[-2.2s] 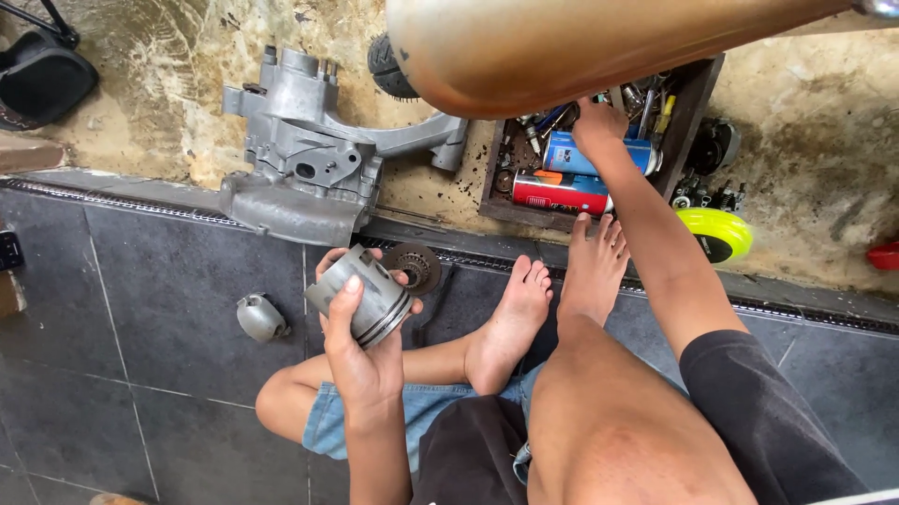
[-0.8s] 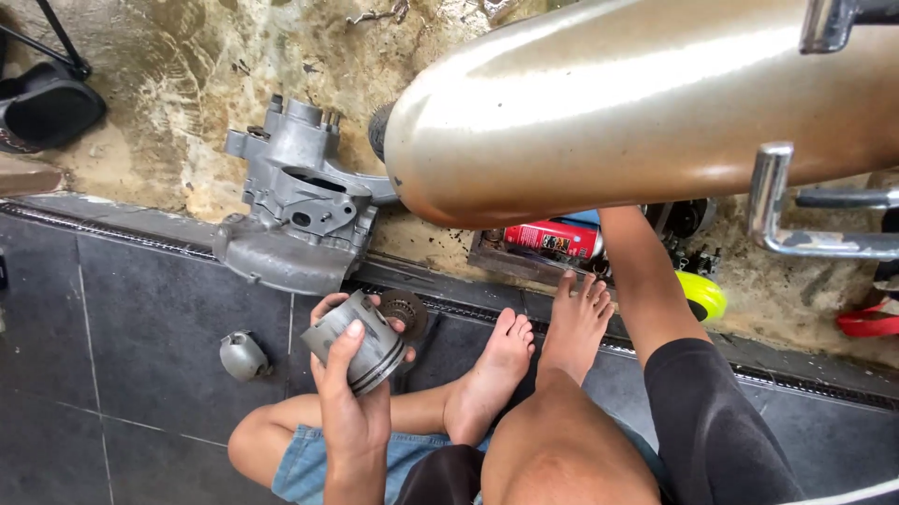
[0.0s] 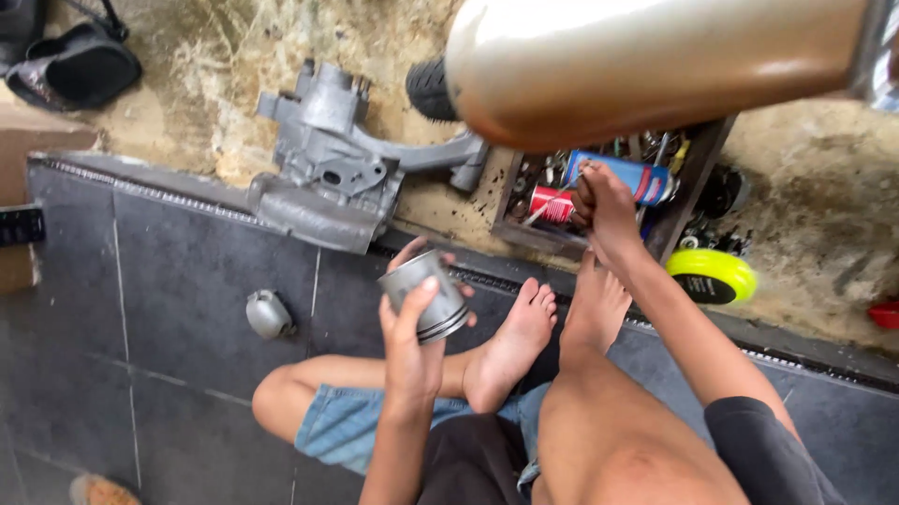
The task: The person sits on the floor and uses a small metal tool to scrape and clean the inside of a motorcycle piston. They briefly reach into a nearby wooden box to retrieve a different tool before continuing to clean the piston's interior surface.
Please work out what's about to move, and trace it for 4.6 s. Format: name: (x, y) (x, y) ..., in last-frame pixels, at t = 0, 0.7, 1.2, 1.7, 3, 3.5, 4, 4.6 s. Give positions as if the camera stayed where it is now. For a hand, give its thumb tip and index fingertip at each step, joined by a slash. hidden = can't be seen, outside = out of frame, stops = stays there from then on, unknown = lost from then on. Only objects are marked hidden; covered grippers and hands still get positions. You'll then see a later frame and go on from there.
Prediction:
gray metal piston: (424, 297) (478, 360) (467, 363) (455, 366) (440, 451) (421, 459) (418, 475) (433, 444)
thin metal scraping rod: (545, 208) (565, 265) (535, 248) (508, 256) (652, 436) (598, 434) (606, 445) (617, 482)
left hand: (435, 281)/(423, 244) (467, 365)/(525, 316) (446, 347)/(509, 331) (445, 348)/(493, 326) (461, 475)/(423, 358) (433, 481)/(408, 368) (434, 501)/(416, 387) (469, 460)/(424, 375)
right hand: (586, 171)/(579, 170) (588, 223)/(576, 223) (592, 253)/(610, 239) (526, 252)/(534, 230) (650, 449)/(619, 427) (544, 462)/(602, 415) (559, 472)/(621, 440) (549, 476)/(621, 478)

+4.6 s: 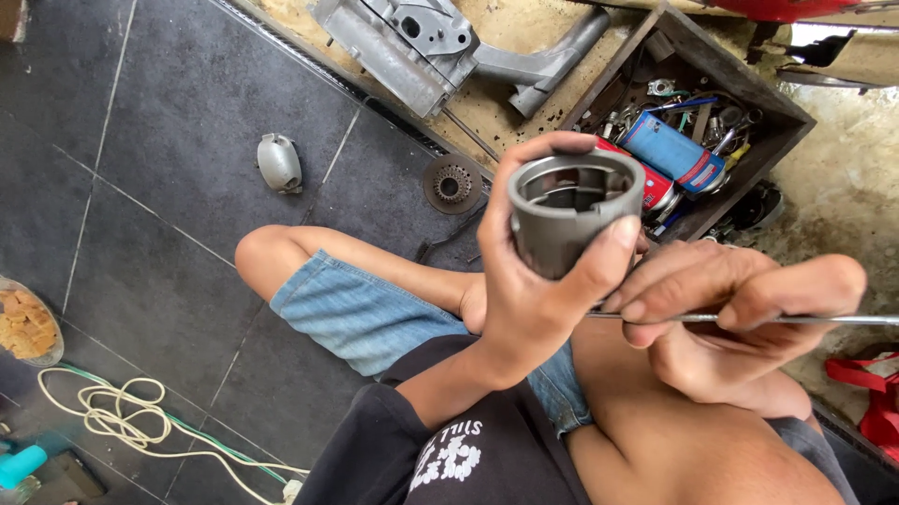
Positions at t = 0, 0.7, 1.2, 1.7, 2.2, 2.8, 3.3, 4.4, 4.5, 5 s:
gray metal piston: (573, 224) (579, 238) (582, 239) (581, 236) (582, 237) (596, 231) (581, 233) (590, 230) (590, 233) (591, 237)
thin metal scraping rod: (747, 318) (775, 281) (770, 286) (781, 286) (788, 280) (794, 290) (802, 267) (774, 258) (771, 261) (775, 275)
left hand: (633, 233)/(584, 153) (633, 253)/(598, 156) (641, 251)/(595, 156) (643, 237)/(591, 152) (645, 249)/(598, 153) (665, 239)/(610, 141) (630, 238)/(600, 142) (632, 238)/(625, 144) (633, 234)/(627, 145) (648, 236)/(620, 156)
right hand: (652, 314)/(754, 315) (705, 296)/(771, 287) (683, 305)/(761, 291) (674, 311)/(725, 297) (693, 308)/(739, 299) (693, 313)/(748, 305) (715, 294)/(762, 282) (692, 292)/(730, 279) (692, 295)/(729, 279) (684, 303)/(729, 291)

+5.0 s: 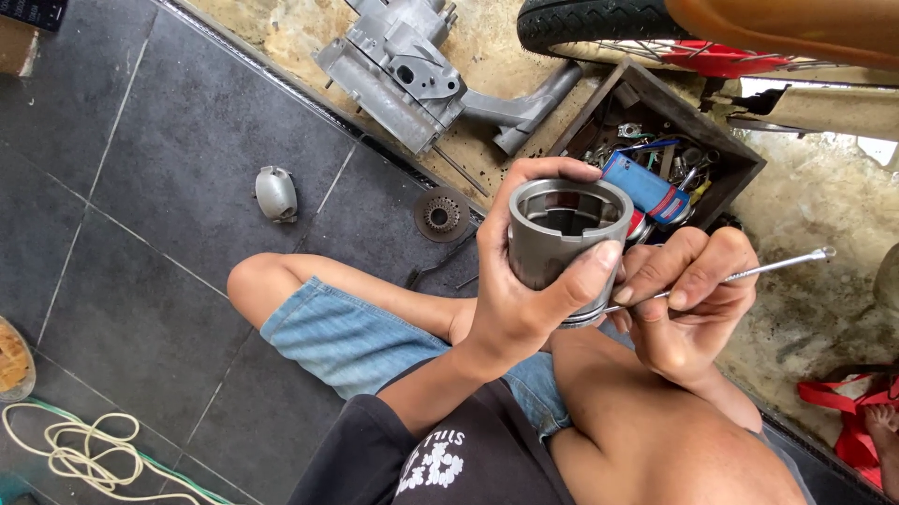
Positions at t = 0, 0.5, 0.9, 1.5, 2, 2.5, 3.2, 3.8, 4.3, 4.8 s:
gray metal piston: (567, 248) (569, 238) (552, 246) (567, 247) (574, 233) (594, 224) (556, 242) (562, 249) (565, 235) (571, 229)
thin metal scraping rod: (719, 281) (716, 304) (718, 274) (734, 281) (731, 306) (739, 257) (715, 257) (723, 275) (730, 271) (732, 261)
left hand: (613, 245)/(589, 181) (626, 238)/(584, 171) (587, 245)/(574, 171) (612, 247)/(587, 172) (628, 229)/(587, 163) (575, 234)/(573, 148) (597, 257)/(591, 192) (601, 268)/(565, 188) (612, 247)/(573, 190) (636, 244)/(604, 189)
right hand: (648, 307)/(685, 297) (629, 312)/(671, 315) (649, 295)/(688, 292) (659, 299)/(695, 299) (638, 308)/(683, 323) (670, 268)/(703, 281) (649, 281)/(688, 286) (644, 294)/(684, 302) (642, 284)/(681, 301) (664, 270)/(700, 286)

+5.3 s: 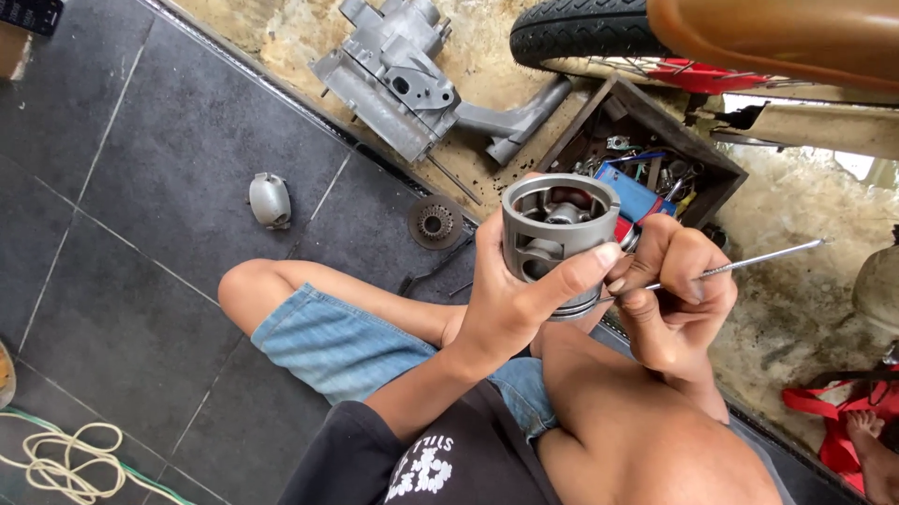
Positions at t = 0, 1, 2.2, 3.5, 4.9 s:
gray metal piston: (559, 244) (555, 210) (577, 217) (594, 232) (596, 234)
thin metal scraping rod: (715, 271) (688, 287) (732, 305) (733, 259) (746, 305)
left hand: (619, 272)/(590, 220) (618, 212)/(572, 186) (638, 223)/(597, 186) (599, 234)/(590, 190) (658, 257)/(603, 182)
right hand: (633, 291)/(676, 303) (595, 279)/(643, 304) (627, 289)/(672, 319) (659, 266)/(705, 286) (645, 305)/(696, 331)

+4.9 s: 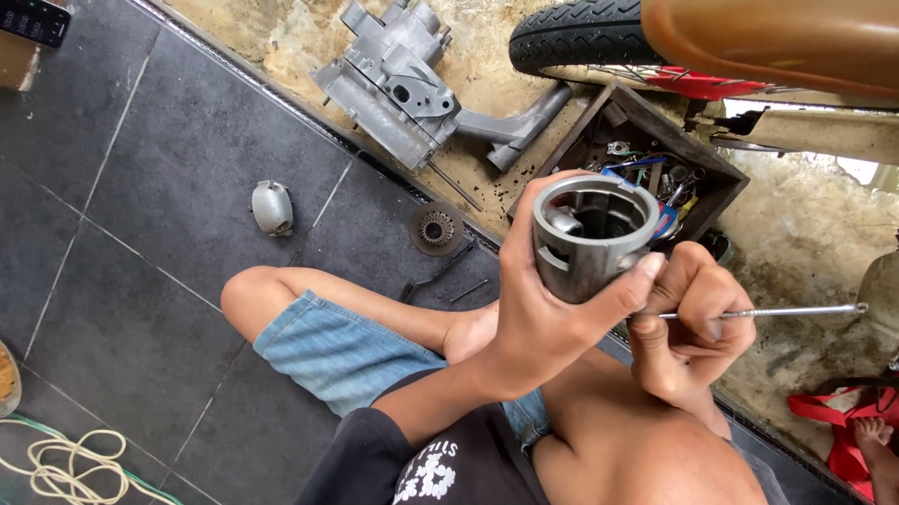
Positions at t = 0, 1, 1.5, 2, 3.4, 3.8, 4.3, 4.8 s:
gray metal piston: (593, 241) (610, 251) (583, 251) (577, 256) (619, 242) (634, 233) (622, 249) (641, 243)
thin metal scraping rod: (744, 313) (759, 318) (713, 268) (721, 292) (769, 335) (774, 347) (771, 302) (780, 333)
left hand: (654, 265)/(600, 190) (669, 278)/(622, 199) (603, 289)/(560, 203) (627, 276)/(601, 211) (687, 268)/(649, 206) (708, 257)/(653, 199) (688, 273)/(654, 208) (705, 282)/(670, 218)
right hand: (644, 312)/(695, 338) (660, 323)/(709, 343) (648, 287)/(691, 296) (637, 310)/(685, 322) (660, 327)/(712, 353) (655, 322)/(708, 355) (688, 304)/(731, 330) (672, 327)/(725, 353)

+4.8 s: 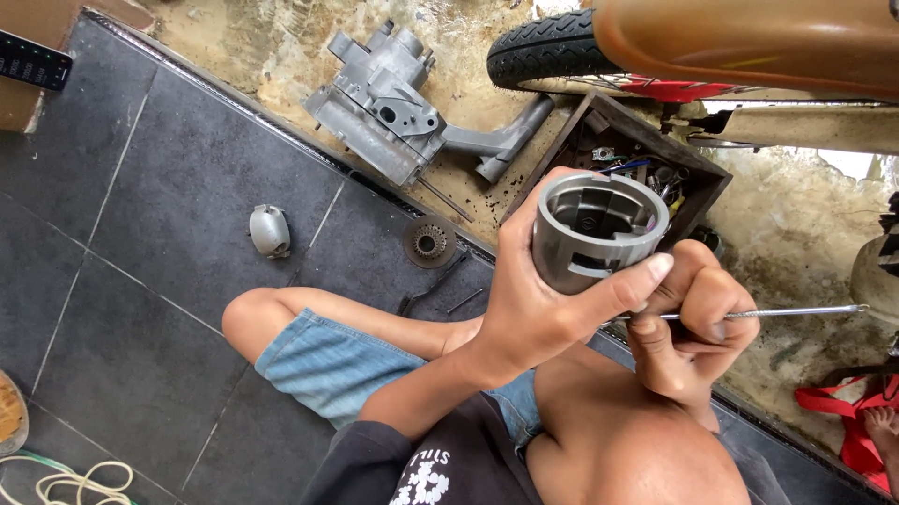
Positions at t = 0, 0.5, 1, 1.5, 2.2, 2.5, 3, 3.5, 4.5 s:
gray metal piston: (597, 236) (604, 222) (594, 238) (605, 237) (601, 229) (586, 234) (578, 256) (607, 249) (590, 260)
thin metal scraping rod: (740, 314) (727, 298) (729, 298) (734, 305) (727, 305) (721, 261) (708, 276) (752, 323) (723, 297)
left hand: (656, 267)/(623, 211) (668, 247)/(619, 187) (651, 270)/(620, 208) (666, 268)/(628, 207) (659, 251)/(623, 194) (592, 247)/(564, 189) (613, 277)/(599, 210) (658, 280)/(620, 217) (641, 293)/(613, 225)
right hand: (641, 316)/(694, 338) (638, 291)/(686, 325) (644, 302)/(693, 321) (648, 309)/(695, 331) (639, 299)/(686, 326) (655, 268)/(699, 290) (641, 295)/(683, 308) (648, 321)/(702, 345) (644, 312)/(693, 329)

